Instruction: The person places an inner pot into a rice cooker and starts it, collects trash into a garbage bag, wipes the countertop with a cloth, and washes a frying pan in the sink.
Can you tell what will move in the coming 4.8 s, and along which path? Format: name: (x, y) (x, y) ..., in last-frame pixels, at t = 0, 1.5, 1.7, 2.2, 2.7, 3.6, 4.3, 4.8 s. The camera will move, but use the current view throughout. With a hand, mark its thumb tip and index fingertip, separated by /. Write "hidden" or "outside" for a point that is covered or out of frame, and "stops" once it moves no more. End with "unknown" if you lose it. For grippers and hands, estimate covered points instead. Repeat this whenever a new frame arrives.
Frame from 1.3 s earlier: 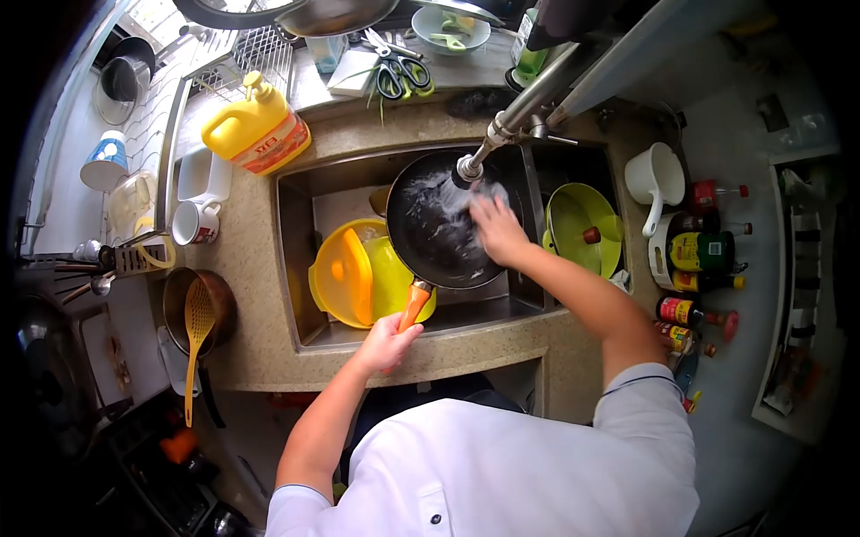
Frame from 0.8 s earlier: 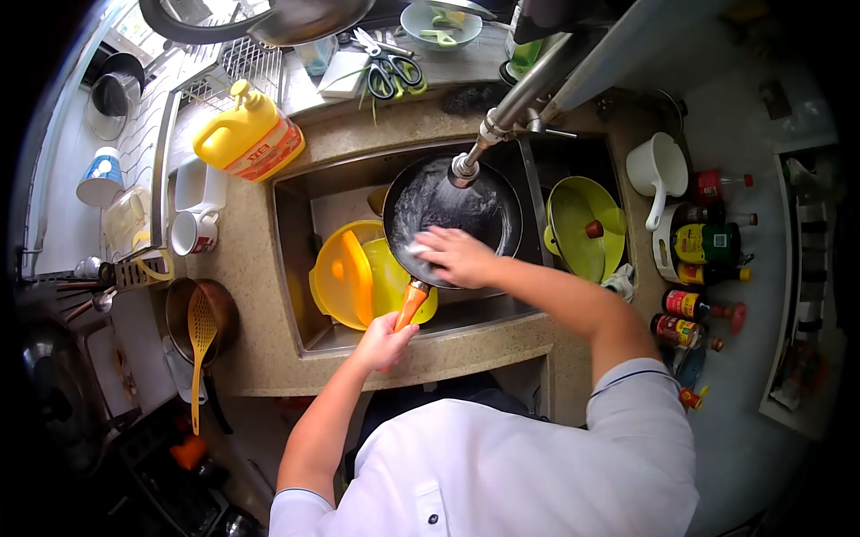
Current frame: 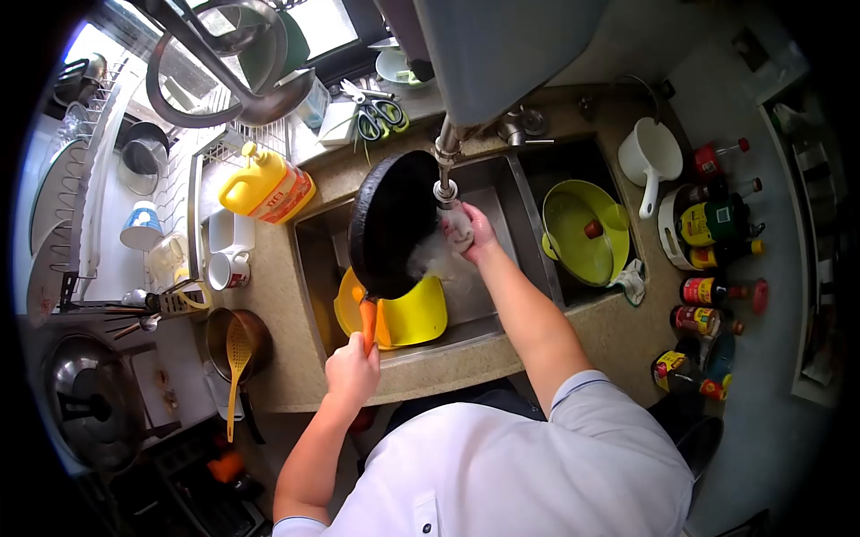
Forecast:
black frying pan with orange handle: (394, 228) (446, 239) (445, 233) (356, 211) (311, 217) (291, 237) (322, 248) (456, 279)
white dishcloth: (457, 228) (428, 227) (444, 181) (460, 215) (469, 209) (532, 159) (479, 263) (498, 321)
metal faucet lever: (535, 141) (535, 141) (535, 141) (535, 141) (535, 141) (551, 142) (404, 492) (404, 492)
left hand: (372, 349)/(362, 350) (407, 332)/(398, 340) (402, 335)/(393, 346) (337, 345)/(329, 348) (321, 360)/(315, 363) (313, 385)/(304, 389) (335, 386)/(332, 389) (381, 424)/(375, 425)
right hand: (464, 198)/(450, 204) (427, 221)/(448, 221) (430, 189)/(448, 179) (454, 207)/(448, 199) (465, 191)/(466, 208) (515, 144)/(517, 153) (486, 259)/(488, 246) (477, 342)/(489, 321)

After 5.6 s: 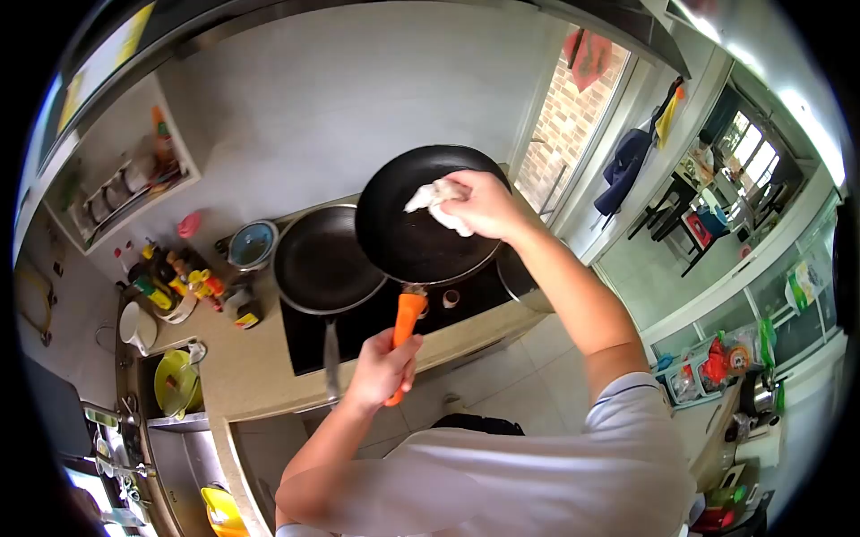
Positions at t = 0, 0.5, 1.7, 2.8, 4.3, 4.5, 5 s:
black frying pan with orange handle: (430, 219) (469, 210) (471, 200) stops
white dishcloth: (441, 203) (505, 186) (209, 418) hidden outside outside (183, 496)
left hand: (434, 327)/(431, 338) (495, 274)/(489, 288) (187, 411)/(199, 393) outside/(212, 533) outside outside/(189, 536) (170, 504)/(173, 500)
right hand: (456, 203)/(455, 186) (506, 183)/(506, 174) (542, 253)/(553, 238) unknown

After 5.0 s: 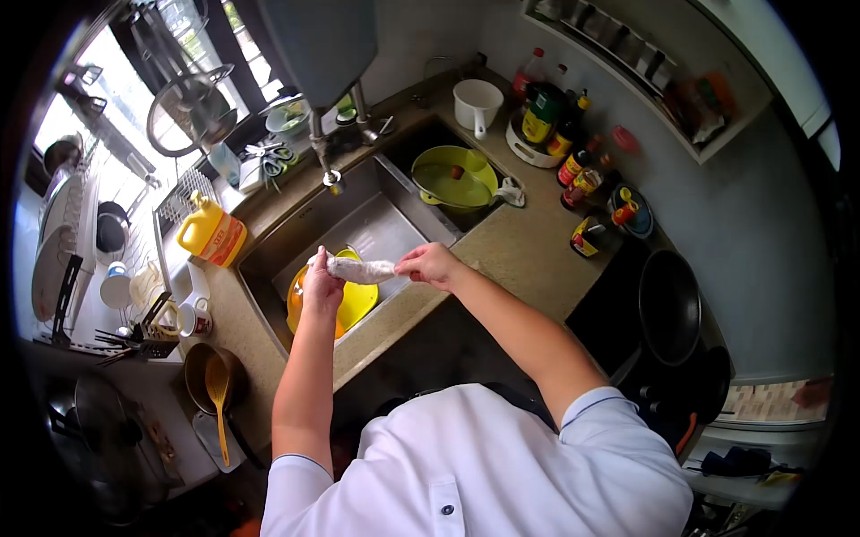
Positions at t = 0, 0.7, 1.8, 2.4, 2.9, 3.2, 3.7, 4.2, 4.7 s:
white dishcloth: (359, 270) (447, 199) (434, 287) hidden hidden hidden hidden hidden hidden
left hand: (320, 246)/(327, 246) (419, 194)/(413, 191) (425, 304)/(415, 267) (611, 471)/(620, 463) unknown
right hand: (396, 266)/(398, 264) (471, 197)/(465, 194) (435, 279)/(441, 258) (580, 523)/(583, 518) outside outside outside outside outside

